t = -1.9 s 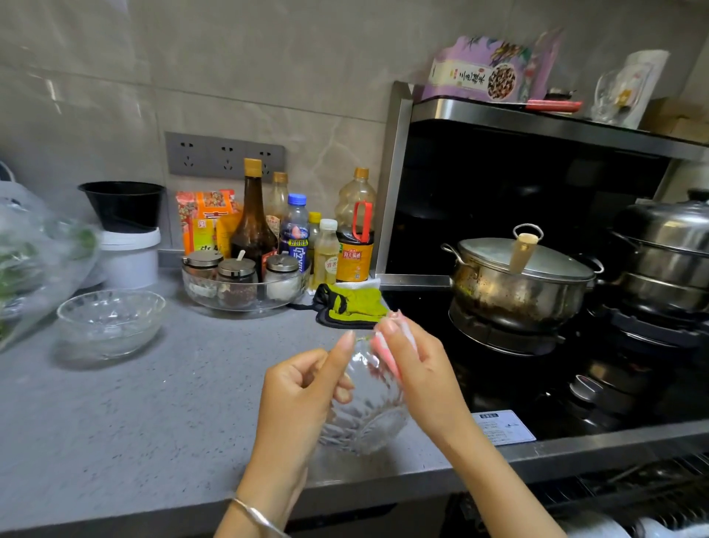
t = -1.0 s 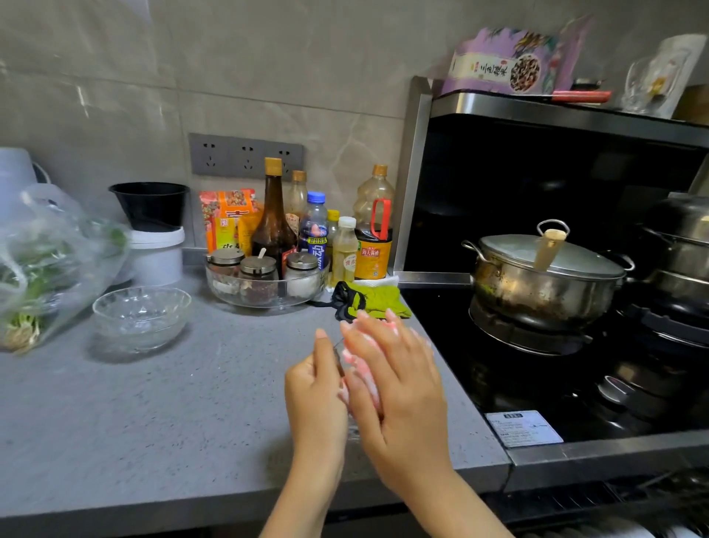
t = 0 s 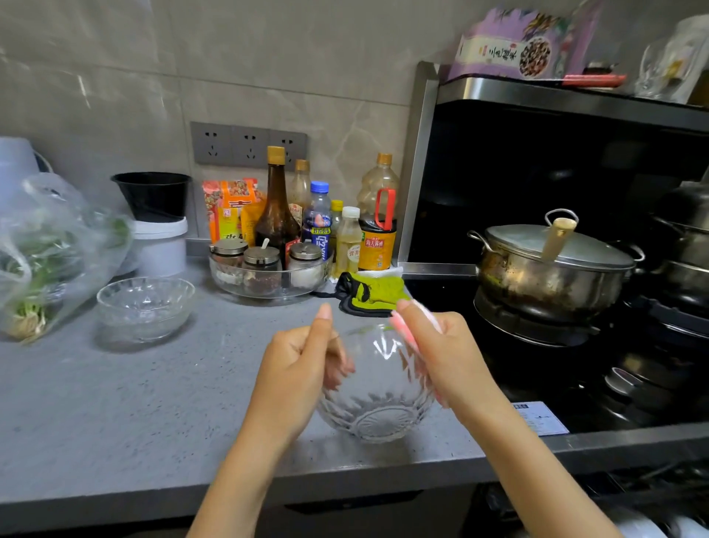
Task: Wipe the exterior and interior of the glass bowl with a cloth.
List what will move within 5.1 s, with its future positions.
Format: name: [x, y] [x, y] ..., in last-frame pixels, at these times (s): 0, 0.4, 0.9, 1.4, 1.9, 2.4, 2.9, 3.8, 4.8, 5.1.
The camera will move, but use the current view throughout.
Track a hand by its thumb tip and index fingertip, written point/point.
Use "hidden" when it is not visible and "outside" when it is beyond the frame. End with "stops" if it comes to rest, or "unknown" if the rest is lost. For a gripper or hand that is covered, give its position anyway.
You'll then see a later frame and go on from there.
clear patterned glass bowl: [374, 384] [361, 383] [363, 378] [369, 397] [380, 397] [376, 387] [368, 397] [355, 400] [373, 408] [372, 409]
pink and white striped cloth: [412, 327] [389, 355] [395, 361] [410, 349] [411, 345] [404, 352] [406, 349] [358, 390] [416, 360] [394, 356]
left hand: [324, 302]/[346, 368] [320, 311]/[328, 367] [313, 316]/[324, 375] [328, 324]/[329, 387] [375, 306]/[343, 385] [330, 322]/[339, 383] [325, 324]/[328, 391] [323, 328]/[352, 380] [324, 332]/[331, 397] [382, 321]/[367, 388]
right hand: [397, 299]/[429, 354] [387, 332]/[357, 321] [394, 337]/[368, 303] [393, 317]/[412, 381] [405, 305]/[416, 377] [405, 322]/[372, 309] [390, 315]/[422, 379] [358, 370]/[339, 332] [405, 319]/[442, 383] [377, 318]/[413, 384]

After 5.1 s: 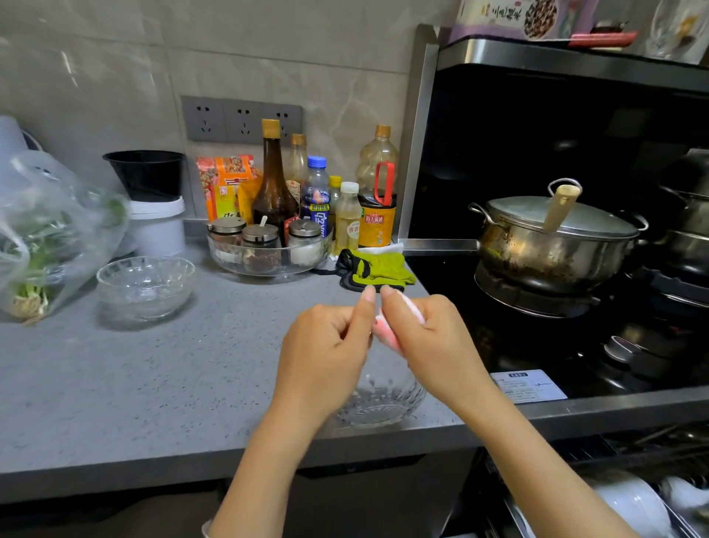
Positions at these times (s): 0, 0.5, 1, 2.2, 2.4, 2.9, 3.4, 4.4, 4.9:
clear patterned glass bowl: [373, 375] [360, 368] [365, 356] [375, 371] [366, 372] [358, 372] [353, 361] stops
pink and white striped cloth: [394, 324] [369, 349] [396, 326] [393, 397] [373, 402] [344, 410] [335, 400] [348, 395] [357, 389]
left hand: [382, 288]/[368, 356] [327, 298]/[351, 345] [323, 280]/[345, 345] [362, 368]/[357, 307] [334, 345]/[342, 314] [314, 349]/[324, 326] [317, 347]/[333, 323] [309, 328]/[330, 305] [312, 335]/[332, 305]
right hand: [377, 287]/[414, 351] [367, 317]/[349, 296] [394, 287]/[363, 286] [369, 367]/[402, 404] [347, 393]/[342, 364] [332, 458]/[321, 408] [335, 427]/[320, 401] [359, 418]/[331, 396] [370, 414]/[343, 392]

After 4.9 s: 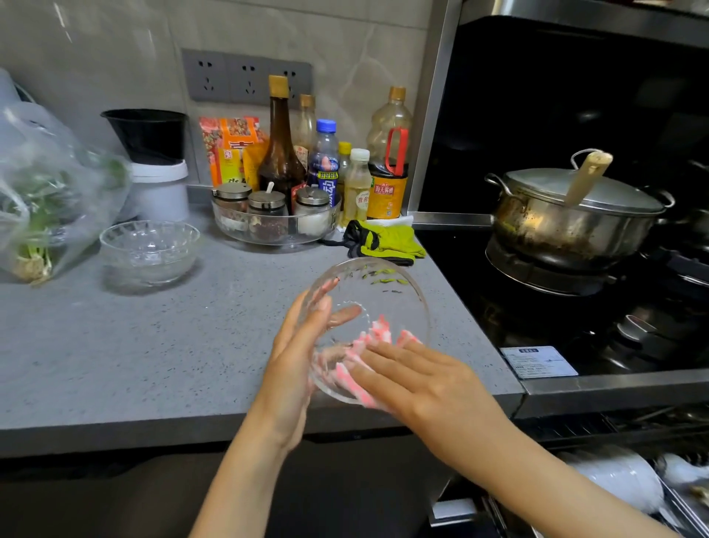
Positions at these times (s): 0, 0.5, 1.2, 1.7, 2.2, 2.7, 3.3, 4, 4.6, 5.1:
clear patterned glass bowl: [366, 328] [375, 331] [374, 322] [380, 326] [369, 338] [383, 350] [386, 337] [378, 286] [377, 298] [372, 294]
pink and white striped cloth: [368, 358] [377, 359] [354, 359] [362, 359] [381, 368] [371, 378] [363, 345] [424, 285] [447, 271] [384, 286]
left hand: [325, 301]/[345, 271] [357, 306]/[362, 281] [352, 295]/[356, 278] [343, 293]/[359, 274] [333, 294]/[357, 282] [352, 302]/[376, 296] [354, 294]/[368, 283] [318, 271]/[370, 275] [332, 274]/[353, 273] [340, 266]/[368, 267]
right hand: [380, 383]/[353, 361] [387, 382]/[365, 359] [356, 384]/[343, 359] [365, 387]/[356, 361] [368, 402]/[368, 368] [353, 465]/[358, 375] [336, 390]/[351, 319] [390, 293]/[384, 271] [458, 255]/[432, 228] [372, 323]/[366, 272]

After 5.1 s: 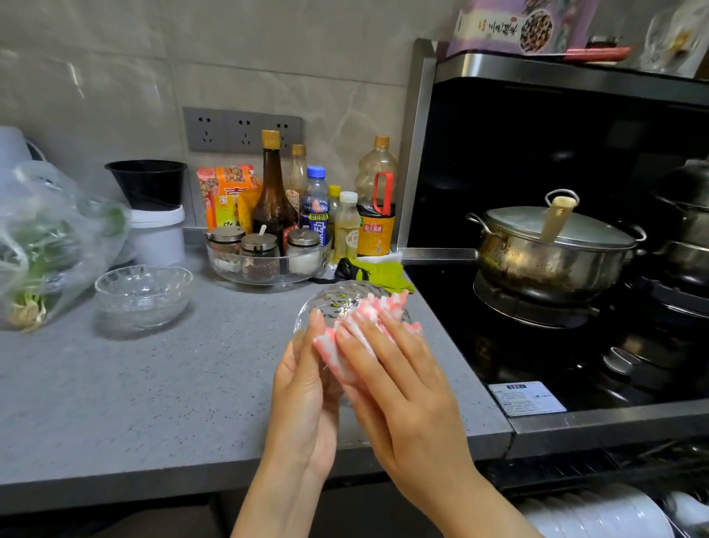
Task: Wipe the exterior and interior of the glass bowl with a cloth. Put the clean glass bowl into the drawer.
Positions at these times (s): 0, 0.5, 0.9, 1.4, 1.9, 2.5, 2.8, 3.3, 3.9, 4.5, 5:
clear patterned glass bowl: [352, 338] [363, 340] [370, 339] [350, 345] [471, 384] outside outside outside outside outside outside
pink and white striped cloth: [363, 331] [380, 315] [384, 313] [456, 350] [465, 381] stops
left hand: [320, 313]/[349, 311] [334, 315]/[366, 310] [338, 310]/[377, 307] [309, 317]/[332, 320] [432, 355]/[447, 360] [671, 493]/[663, 494] outside/[594, 506] outside/[576, 525] outside/[577, 530] outside/[572, 533] outside/[678, 510]
right hand: [351, 368]/[345, 318] [374, 344]/[360, 293] [372, 340]/[352, 300] [443, 351]/[435, 329] [526, 379]/[506, 344] outside outside outside outside outside outside/[695, 489]

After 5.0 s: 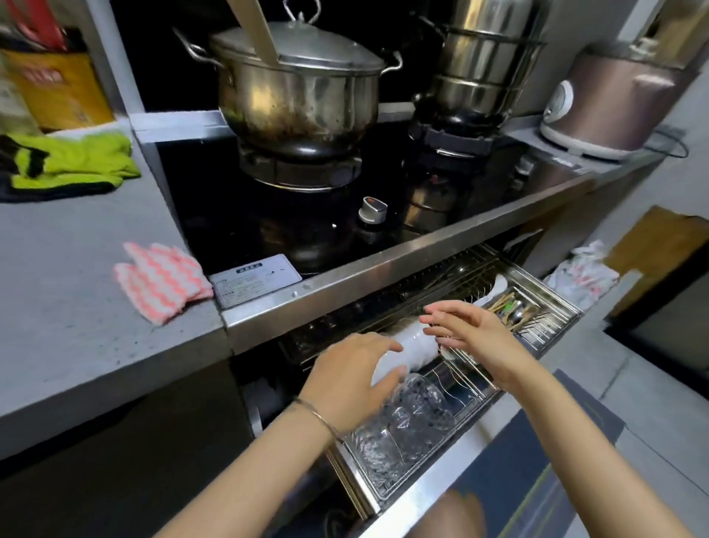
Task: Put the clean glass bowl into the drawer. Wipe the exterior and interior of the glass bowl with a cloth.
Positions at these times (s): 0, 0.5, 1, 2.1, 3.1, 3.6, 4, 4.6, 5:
pink and white striped cloth: [163, 281] [163, 281] [138, 268] outside [128, 293] [64, 255] outside outside outside
left hand: [404, 360]/[406, 336] [120, 294]/[150, 269] [39, 253]/[61, 219] outside [110, 252]/[111, 250] [74, 239]/[59, 254] outside outside outside
right hand: [431, 314]/[423, 311] [226, 268]/[218, 265] [150, 254]/[157, 236] outside [157, 258]/[165, 260] [71, 212]/[86, 205] outside outside outside

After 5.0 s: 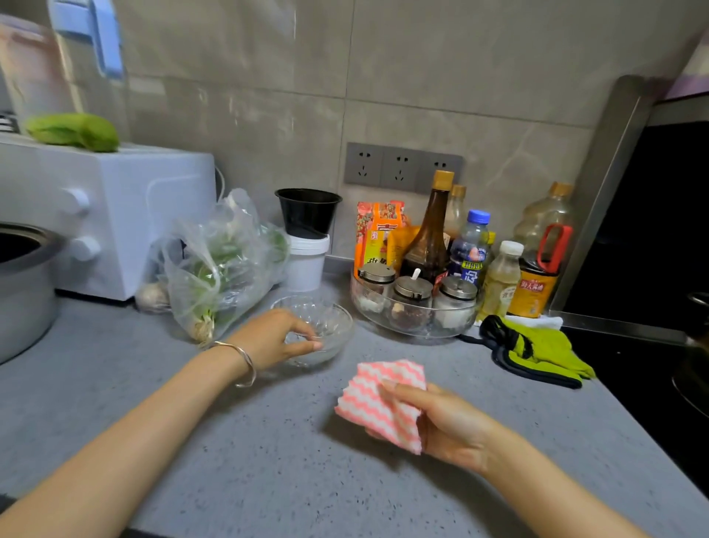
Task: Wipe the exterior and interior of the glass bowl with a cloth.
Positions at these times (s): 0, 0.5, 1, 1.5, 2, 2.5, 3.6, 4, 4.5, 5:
pink and white striped cloth: [383, 403] [421, 402] [631, 430] outside [701, 432] [691, 435] outside outside outside outside
clear patterned glass bowl: [312, 328] [327, 290] [507, 338] [637, 436] [634, 457] [644, 477] [646, 527] [627, 525] outside outside
left hand: [329, 347]/[316, 348] [347, 302]/[339, 310] [502, 313]/[516, 341] [607, 366]/[638, 419] [612, 375]/[654, 429] [642, 396]/[677, 447] [603, 413]/[673, 518] [572, 422]/[635, 505] outside/[613, 522] outside
right hand: [378, 393]/[360, 391] [419, 396]/[400, 393] [636, 417]/[590, 384] outside/[695, 370] outside/[649, 384] outside/[645, 377] outside/[673, 424] outside/[646, 421] outside/[696, 458] outside

